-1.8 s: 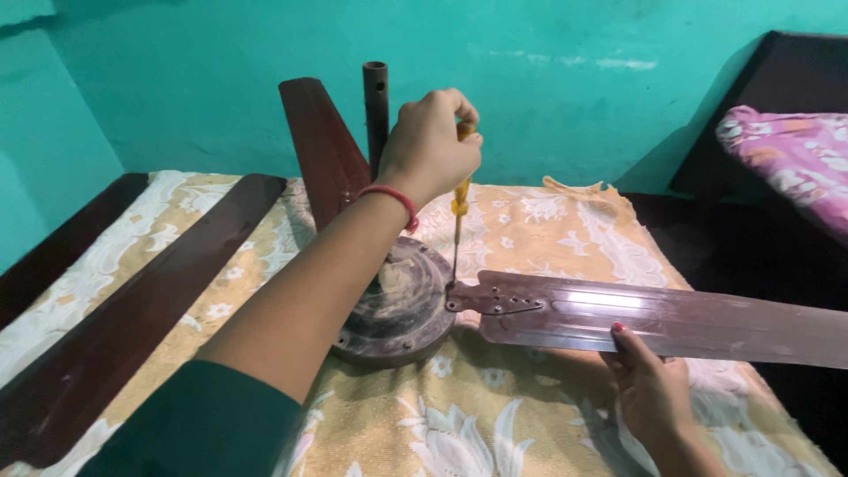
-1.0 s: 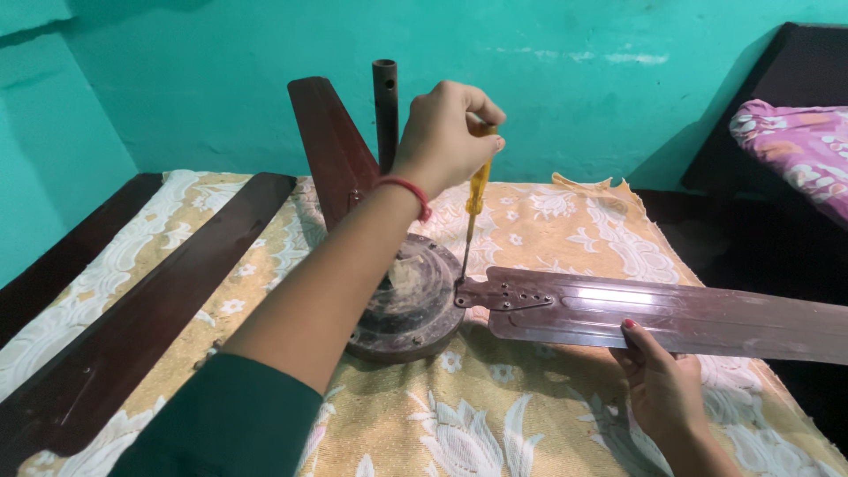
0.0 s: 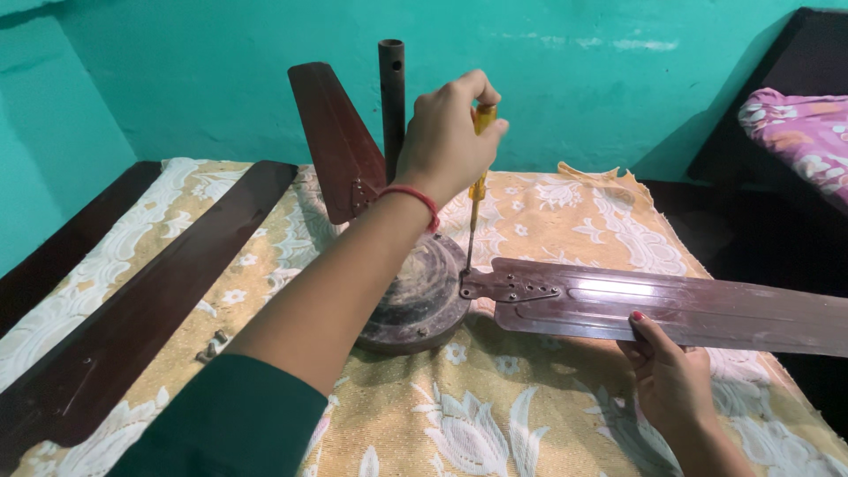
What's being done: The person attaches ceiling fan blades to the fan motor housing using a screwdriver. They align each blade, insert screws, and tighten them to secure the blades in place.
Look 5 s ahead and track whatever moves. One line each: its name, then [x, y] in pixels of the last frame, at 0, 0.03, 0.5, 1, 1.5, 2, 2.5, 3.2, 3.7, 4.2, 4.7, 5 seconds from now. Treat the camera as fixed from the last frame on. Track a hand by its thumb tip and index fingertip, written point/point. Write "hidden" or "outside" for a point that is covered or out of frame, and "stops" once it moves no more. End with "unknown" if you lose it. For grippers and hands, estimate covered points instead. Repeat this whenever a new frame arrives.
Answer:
yellow-handled screwdriver: [477, 189] [478, 189] [462, 208] [468, 206] [476, 193] [482, 191] stops
left hand: [504, 121]/[491, 103] [503, 125]/[488, 107] [504, 142]/[490, 135] [495, 106]/[461, 112] [507, 107]/[475, 112] [511, 122]/[486, 114] [514, 121]/[501, 109] [509, 122]/[492, 106] [516, 131]/[502, 104] [514, 134]/[499, 105] [515, 131]/[500, 101] [516, 127]/[504, 101]

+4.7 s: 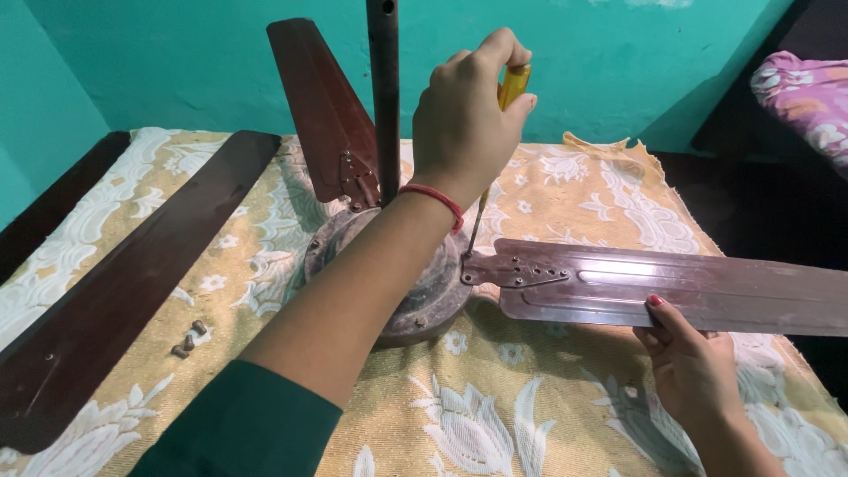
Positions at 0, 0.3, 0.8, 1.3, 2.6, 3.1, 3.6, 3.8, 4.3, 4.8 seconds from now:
yellow-handled screwdriver: [493, 168] [495, 165] [489, 156] hidden [478, 167] [502, 185] [482, 178] [489, 183] [490, 178] [497, 149]
left hand: [532, 96]/[516, 59] [533, 92]/[520, 59] [520, 85]/[511, 49] [527, 74]/[507, 66] [512, 103]/[484, 77] [510, 189]/[514, 161] [474, 181]/[480, 157] [477, 175]/[493, 164] [476, 171]/[495, 164] [530, 104]/[522, 100]

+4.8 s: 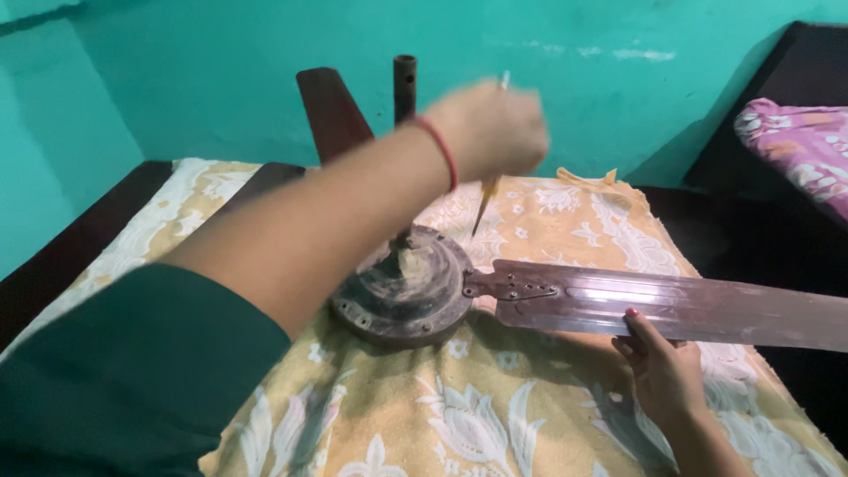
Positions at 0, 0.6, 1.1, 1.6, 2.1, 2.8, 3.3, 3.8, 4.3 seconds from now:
yellow-handled screwdriver: [490, 183] [424, 231] [440, 234] [446, 250] stops
glossy brown fan blade: [661, 306] [657, 310] [644, 306] [622, 299] [612, 266] [612, 256] [619, 258] [621, 265] [627, 279]
left hand: [516, 147]/[510, 143] [400, 249]/[389, 230] [414, 255]/[418, 241] [420, 265]/[421, 242] stops
right hand: [636, 317]/[638, 311] [638, 322]/[635, 312] [547, 355]/[537, 358] [471, 324]/[464, 308] [478, 312]/[465, 298] [470, 331]/[481, 290] [543, 294]/[513, 302] [543, 297]/[516, 305] [545, 306]/[513, 311]

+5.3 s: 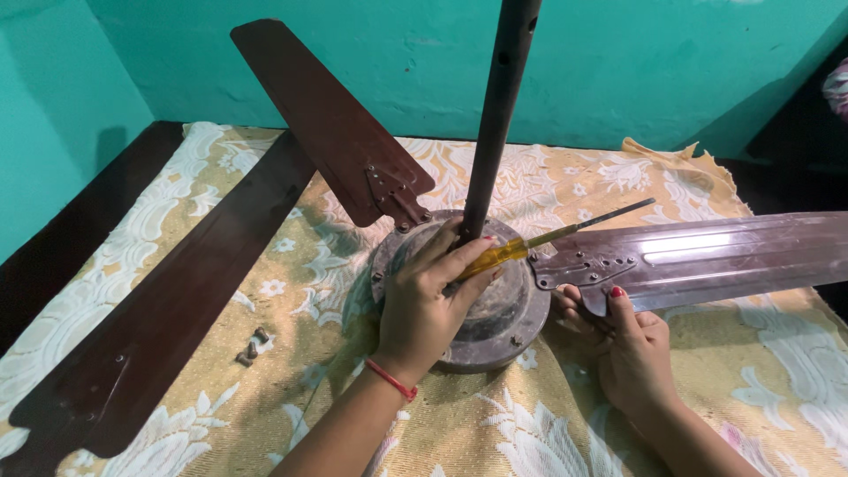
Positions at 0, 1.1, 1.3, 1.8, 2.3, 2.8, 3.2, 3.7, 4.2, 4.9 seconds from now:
yellow-handled screwdriver: [525, 245] [526, 244] [528, 244] [528, 245] [529, 248] [526, 245] [524, 240] [284, 209] [264, 260] [263, 230]
glossy brown fan blade: [722, 258] [726, 265] [727, 268] [735, 272] [731, 269] [727, 263] [434, 275] stops
small metal screw: [261, 335] [261, 335] [261, 335] [261, 335] [261, 335] [261, 335] [261, 335] [240, 333] [220, 331] [270, 331]
left hand: [496, 270]/[492, 238] [496, 274]/[493, 240] [497, 274]/[492, 239] [497, 267]/[494, 234] [495, 272]/[492, 242] [494, 271]/[493, 237] [497, 260]/[491, 231] [284, 233]/[260, 214] [262, 276]/[248, 269] [261, 242]/[237, 227]
right hand: [617, 293]/[583, 302] [621, 295]/[590, 310] [619, 295]/[587, 308] [602, 301]/[571, 315] [596, 286]/[579, 284] [595, 290]/[578, 291] [555, 306]/[561, 335] [437, 403]/[432, 392] [286, 336]/[247, 311] [323, 340]/[310, 326]

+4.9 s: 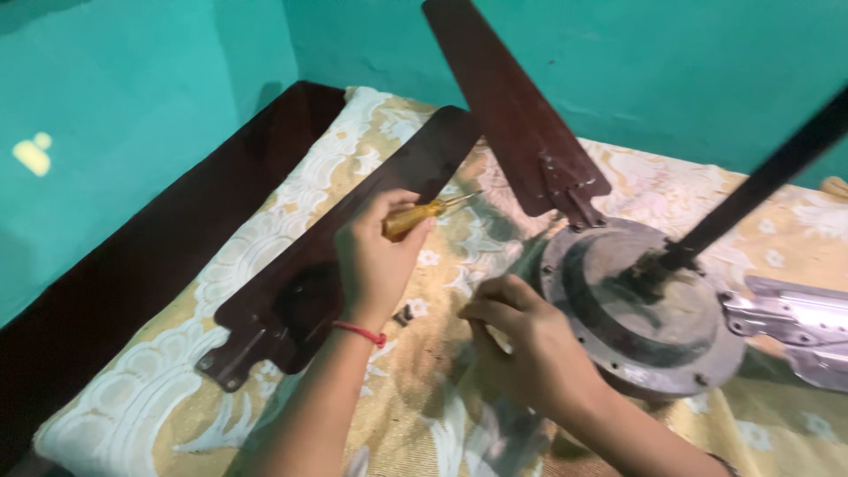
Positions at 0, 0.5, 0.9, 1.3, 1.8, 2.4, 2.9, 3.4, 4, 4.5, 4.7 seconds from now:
yellow-handled screwdriver: [435, 208] [447, 220] [730, 212] outside outside outside outside outside outside outside outside
glossy brown fan blade: [822, 331] [822, 331] outside outside outside outside outside outside outside outside outside
small metal screw: [464, 314] [794, 300] [830, 321] [832, 311] [796, 315] [788, 317] [794, 316] [786, 327] [780, 327] [782, 328] [787, 327]
left hand: [430, 219]/[413, 201] [462, 222]/[444, 205] [751, 171]/[682, 91] outside outside outside outside outside outside outside outside
right hand: [476, 329]/[466, 313] [771, 313]/[773, 284] [781, 321]/[776, 298] [784, 315]/[777, 293] [746, 336]/[740, 304] [747, 338]/[736, 308] [751, 329]/[743, 303] [741, 330]/[752, 281] [740, 327]/[750, 288] stops

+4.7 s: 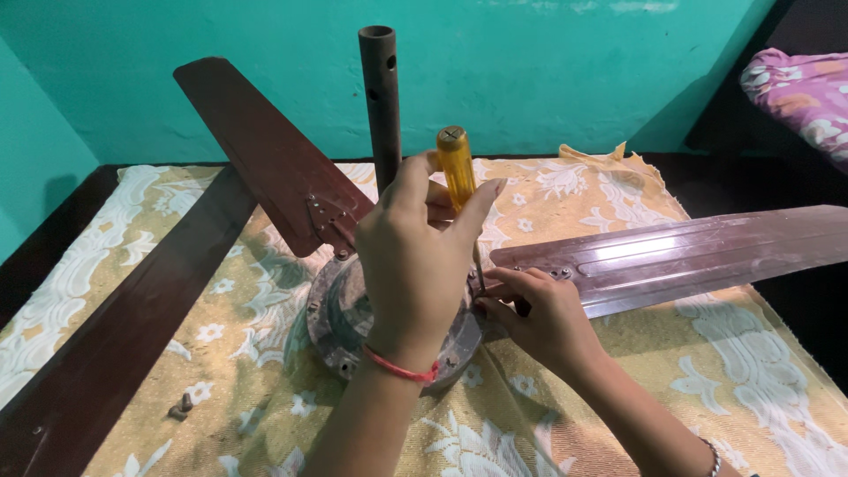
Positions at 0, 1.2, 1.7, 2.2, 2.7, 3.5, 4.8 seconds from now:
yellow-handled screwdriver: [466, 212] [481, 208] [493, 208] [479, 202] stops
left hand: [496, 185]/[452, 165] [519, 186]/[474, 113] [526, 184]/[500, 110] [505, 182]/[476, 98] [508, 188]/[485, 99] [497, 182]/[473, 97] [501, 183]/[481, 96]
right hand: [487, 304]/[485, 273] [486, 302]/[482, 283] stops

